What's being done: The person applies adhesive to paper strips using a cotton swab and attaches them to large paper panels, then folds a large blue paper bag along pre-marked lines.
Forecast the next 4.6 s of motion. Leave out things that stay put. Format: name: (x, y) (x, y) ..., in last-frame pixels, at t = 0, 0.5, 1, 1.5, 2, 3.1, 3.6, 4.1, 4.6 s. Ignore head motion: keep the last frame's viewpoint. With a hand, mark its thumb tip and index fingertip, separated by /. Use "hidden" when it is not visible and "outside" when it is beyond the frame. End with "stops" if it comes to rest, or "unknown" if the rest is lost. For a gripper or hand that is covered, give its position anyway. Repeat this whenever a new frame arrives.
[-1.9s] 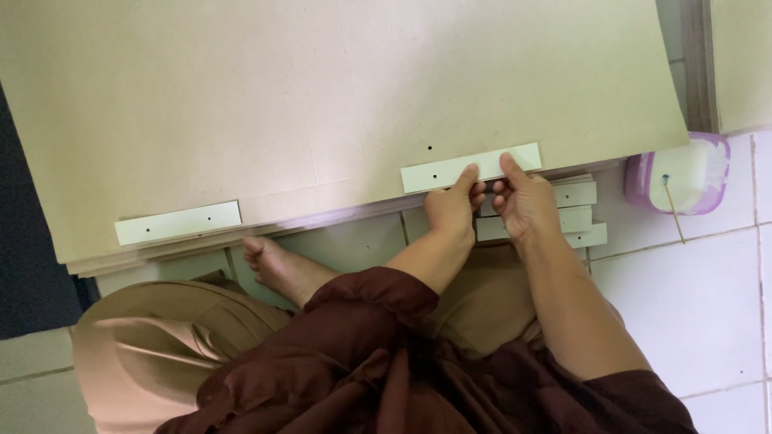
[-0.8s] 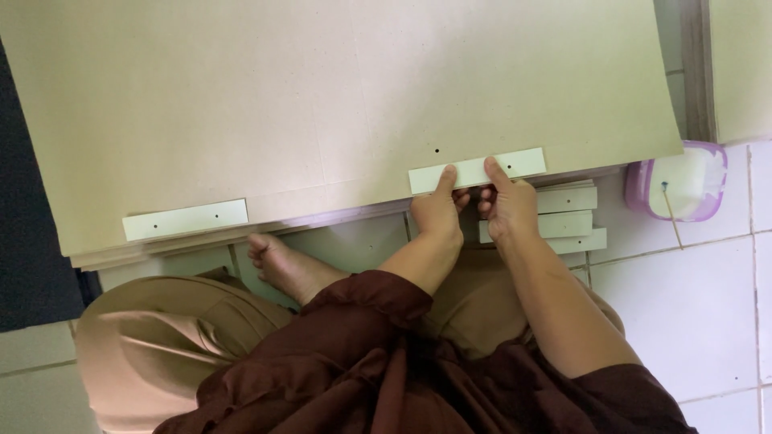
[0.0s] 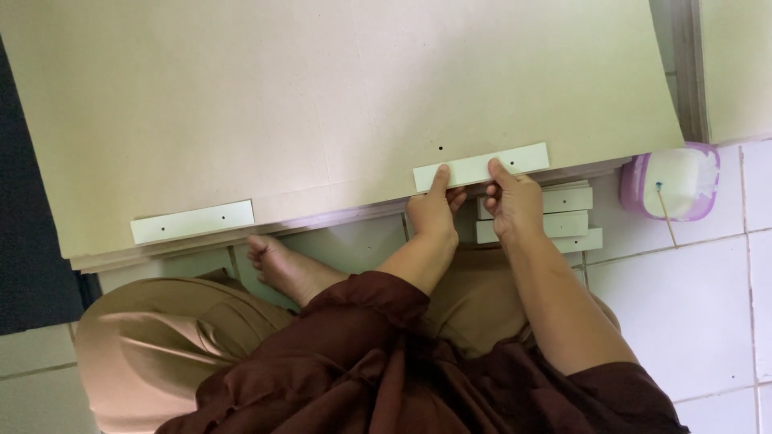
large navy POLO paper bag sheet with beige inside: (355, 99) (347, 96) (343, 96) (345, 92) (336, 75) (162, 18) (336, 5) (375, 34) (391, 36)
white cardboard strip with two holes: (480, 168) (477, 168) (472, 170) (475, 170) (471, 168) (408, 177) (408, 177) hidden hidden
left hand: (448, 169)/(444, 183) (443, 164)/(435, 186) (440, 168)/(430, 188) (418, 164)/(418, 189) (134, 233)/(161, 235) (207, 212)/(204, 207) (254, 98)/(230, 64) (297, 77)/(252, 42) (289, 64)/(270, 44)
right hand: (490, 159)/(495, 174) (464, 180)/(452, 165) (481, 162)/(477, 159) (496, 155)/(492, 152) (500, 159)/(485, 148) (195, 71)/(210, 38) (427, 73)/(425, 61) (444, 89)/(462, 46) (469, 87)/(492, 33)

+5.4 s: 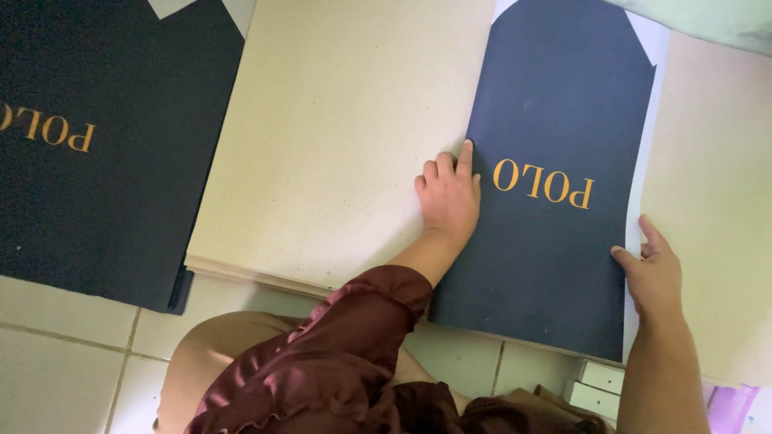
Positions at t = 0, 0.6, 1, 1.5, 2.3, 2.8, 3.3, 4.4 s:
left hand: (477, 177)/(465, 143) (489, 167)/(478, 115) (504, 125)/(485, 83) (498, 100)/(492, 52) (499, 97)/(483, 51) (512, 52)/(492, 11) (510, 21)/(494, 7) (466, 134)/(479, 93)
right hand: (619, 250)/(645, 220) (616, 252)/(643, 220) (618, 251)/(644, 221) (617, 252)/(643, 221) (620, 234)/(647, 211) (620, 232)/(645, 211) (617, 235)/(645, 214) (520, 141)/(522, 109)

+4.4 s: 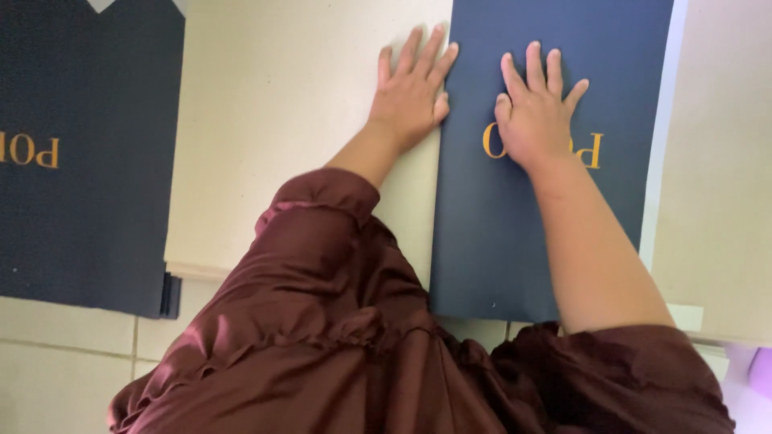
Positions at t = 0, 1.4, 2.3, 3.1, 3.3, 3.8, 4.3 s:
large navy POLO paper bag sheet with beige inside: (579, 151) (580, 171) (582, 174) (583, 176) (586, 163) (613, 158) (615, 176)
left hand: (444, 98)/(454, 46) (425, 203)/(446, 165) (392, 292)/(432, 277) (386, 291)/(415, 283) (390, 299)/(417, 284) (429, 269)/(425, 226) (486, 278)/(489, 221)
right hand: (506, 98)/(507, 59) (465, 175)/(472, 136) (464, 171)/(468, 135) (639, 198)/(672, 182) (768, 268)/outside outside (730, 337)/outside

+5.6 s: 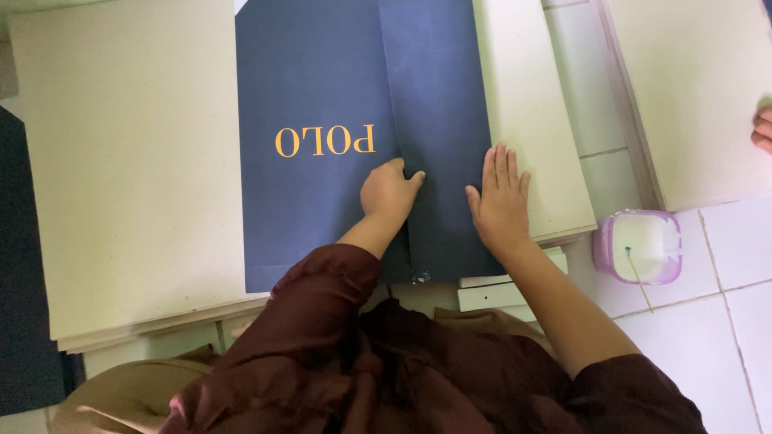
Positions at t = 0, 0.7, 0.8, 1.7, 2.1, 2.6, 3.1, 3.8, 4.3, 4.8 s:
large navy POLO paper bag sheet with beige inside: (368, 139) (367, 143) (368, 143) (366, 137) (368, 137) (364, 139) (378, 125) (380, 166) (371, 171) (363, 170)
left hand: (420, 176)/(407, 178) (430, 180)/(403, 139) (430, 181)/(405, 137) (430, 185)/(407, 140) (430, 190)/(411, 141) (427, 192)/(410, 142) (446, 176)/(423, 129) (446, 177)/(425, 132) (436, 182)/(419, 138) (426, 178)/(407, 136)
right hand: (468, 188)/(489, 152) (470, 172)/(488, 134) (467, 170)/(487, 134) (465, 117)/(476, 82) (469, 69)/(478, 36) (467, 19)/outside outside (504, 158)/(507, 126) (508, 264)/(508, 231) (508, 298)/(501, 267)

